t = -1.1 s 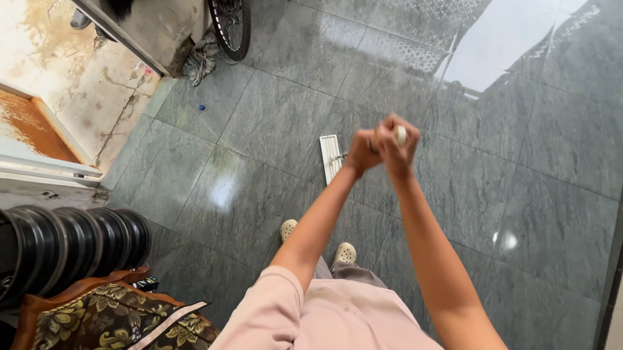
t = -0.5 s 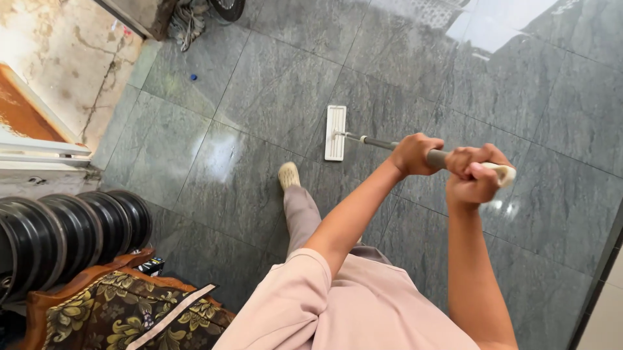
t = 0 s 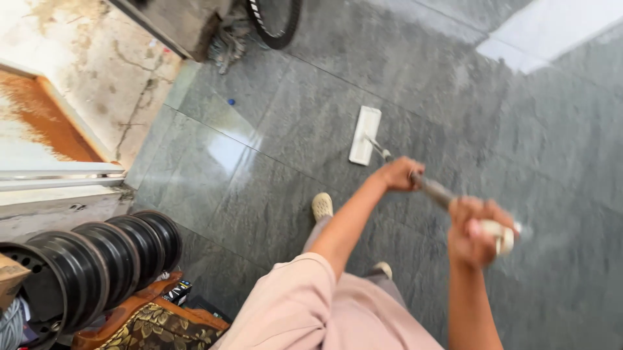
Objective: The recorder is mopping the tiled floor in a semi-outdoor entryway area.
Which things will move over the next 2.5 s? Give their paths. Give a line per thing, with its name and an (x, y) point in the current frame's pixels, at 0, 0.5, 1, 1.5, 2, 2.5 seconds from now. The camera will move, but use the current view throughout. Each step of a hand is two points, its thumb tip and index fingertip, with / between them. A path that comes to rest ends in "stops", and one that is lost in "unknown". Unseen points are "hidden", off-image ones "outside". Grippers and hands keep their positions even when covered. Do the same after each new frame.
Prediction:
flat mop with white head and metal handle: (387, 157) (313, 143) (203, 147) (305, 223) (212, 207) (52, 164)
left hand: (424, 188)/(419, 180) (363, 163)/(357, 161) (248, 161)/(236, 150) (357, 215)/(349, 218) (268, 203)/(264, 204) (169, 164)/(136, 150)
right hand: (476, 228)/(483, 230) (426, 173)/(423, 180) (258, 170)/(259, 172) (406, 284)/(407, 279) (265, 255)/(275, 252) (101, 169)/(117, 170)

